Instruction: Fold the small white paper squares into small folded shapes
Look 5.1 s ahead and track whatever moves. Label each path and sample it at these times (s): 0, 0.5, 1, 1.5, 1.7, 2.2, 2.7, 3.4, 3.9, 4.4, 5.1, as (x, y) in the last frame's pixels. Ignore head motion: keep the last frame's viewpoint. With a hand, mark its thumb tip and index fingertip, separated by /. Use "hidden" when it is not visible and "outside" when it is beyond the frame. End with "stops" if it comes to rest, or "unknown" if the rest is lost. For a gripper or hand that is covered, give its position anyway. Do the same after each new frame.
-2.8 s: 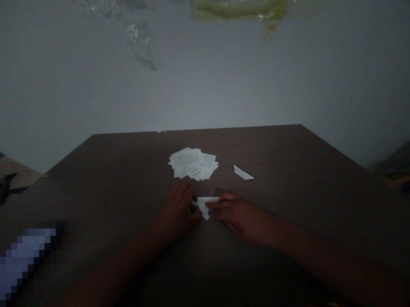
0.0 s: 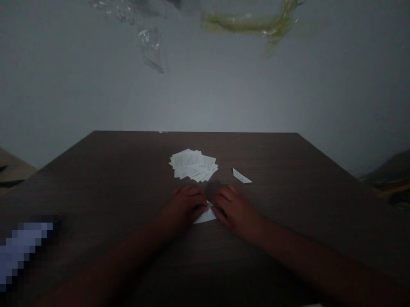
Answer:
left hand: (201, 206)/(205, 210) (199, 212)/(207, 209) (189, 211)/(204, 205) (196, 212)/(202, 205) (196, 212)/(201, 204) (198, 212)/(201, 205) (195, 208)/(200, 205) (198, 214)/(209, 208) (205, 220)/(214, 211) (201, 219)/(214, 214) (204, 220)/(211, 210)
right hand: (211, 208)/(209, 210) (209, 224)/(203, 223) (210, 224)/(202, 221) (211, 224)/(200, 213) (215, 219)/(202, 210) (224, 205)/(211, 196) (214, 218)/(204, 203) (214, 206)/(207, 202) (217, 212)/(209, 212) (214, 221)/(204, 213) (219, 200)/(216, 200)

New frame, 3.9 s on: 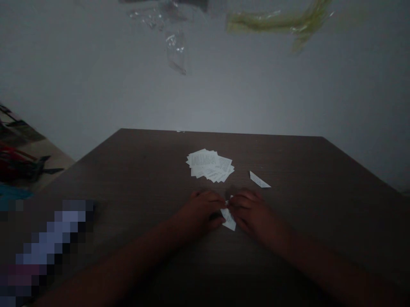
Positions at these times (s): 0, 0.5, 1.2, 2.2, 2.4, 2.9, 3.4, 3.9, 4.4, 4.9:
left hand: (219, 219)/(228, 212) (216, 218)/(228, 215) (218, 220)/(225, 211) (218, 218)/(228, 209) (216, 219)/(228, 209) (214, 218)/(228, 213) (214, 218)/(229, 208) (212, 217)/(227, 208) (212, 217)/(226, 201) (212, 216)/(225, 198)
right hand: (232, 213)/(223, 213) (228, 222)/(218, 213) (233, 201)/(230, 201) (233, 203)/(236, 199) (230, 212)/(232, 207) (226, 221)/(228, 214) (234, 200)/(239, 198) (235, 197)/(237, 196) (231, 207)/(234, 202) (230, 204)/(236, 201)

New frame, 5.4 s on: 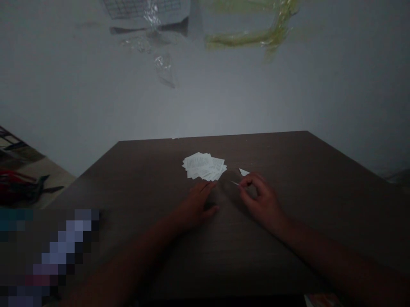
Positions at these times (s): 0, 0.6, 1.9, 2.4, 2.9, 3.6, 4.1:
folded white printed paper: (236, 184) (218, 202) (219, 198) (216, 197) (216, 205) stops
left hand: (212, 208)/(219, 185) (218, 215)/(222, 198) (211, 202)/(210, 206) (209, 203)/(211, 204) (205, 203)/(211, 204) (211, 208)/(214, 212) (212, 207)/(214, 211)
right hand: (237, 187)/(238, 190) (220, 217)/(213, 206) (222, 198)/(224, 199) (218, 222)/(208, 207) (220, 236)/(209, 213) (224, 241)/(210, 216) (225, 243)/(210, 216)

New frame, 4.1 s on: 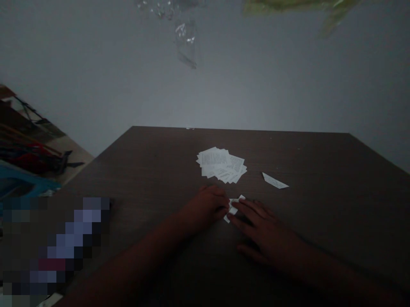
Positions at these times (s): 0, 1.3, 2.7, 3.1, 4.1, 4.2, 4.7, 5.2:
left hand: (224, 208)/(227, 213) (223, 213)/(227, 215) (220, 212)/(225, 213) (221, 212)/(229, 208) (227, 214)/(234, 209) stops
right hand: (236, 248)/(222, 218) (239, 247)/(222, 220) (245, 212)/(236, 200) (245, 213)/(236, 199) (243, 209)/(239, 207) (243, 209)/(239, 206) (241, 210)/(239, 213) (241, 216)/(235, 207)

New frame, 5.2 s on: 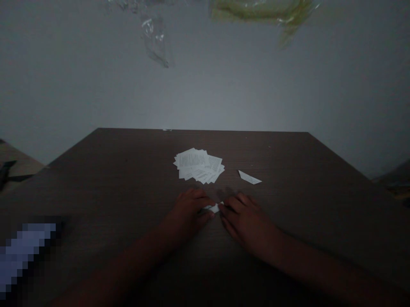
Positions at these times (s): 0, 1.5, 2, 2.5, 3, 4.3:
right hand: (222, 216)/(216, 209) (223, 216)/(217, 210) (224, 210)/(217, 199) (222, 218)/(213, 203) (220, 219)/(213, 203) (223, 215)/(210, 206)

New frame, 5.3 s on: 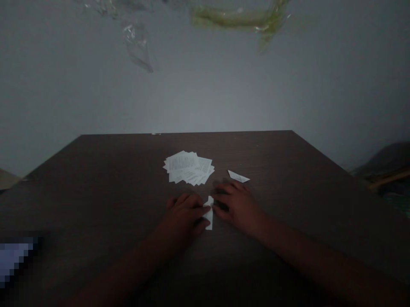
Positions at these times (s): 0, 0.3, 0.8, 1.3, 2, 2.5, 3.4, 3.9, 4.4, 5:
left hand: (200, 220)/(211, 211) (198, 219)/(209, 212) (199, 221)/(210, 211) (199, 221)/(211, 207) (198, 224)/(211, 208) (191, 221)/(209, 216) (195, 224)/(211, 206) (192, 219)/(203, 216) (193, 215)/(202, 211) (194, 215)/(203, 213)
right hand: (213, 205)/(208, 199) (211, 215)/(209, 199) (212, 217)/(207, 197) (215, 204)/(212, 195) (217, 199)/(217, 191) (213, 210)/(209, 202) (211, 220)/(207, 208) (215, 214)/(213, 213) (213, 209)/(212, 208) (212, 214)/(208, 213)

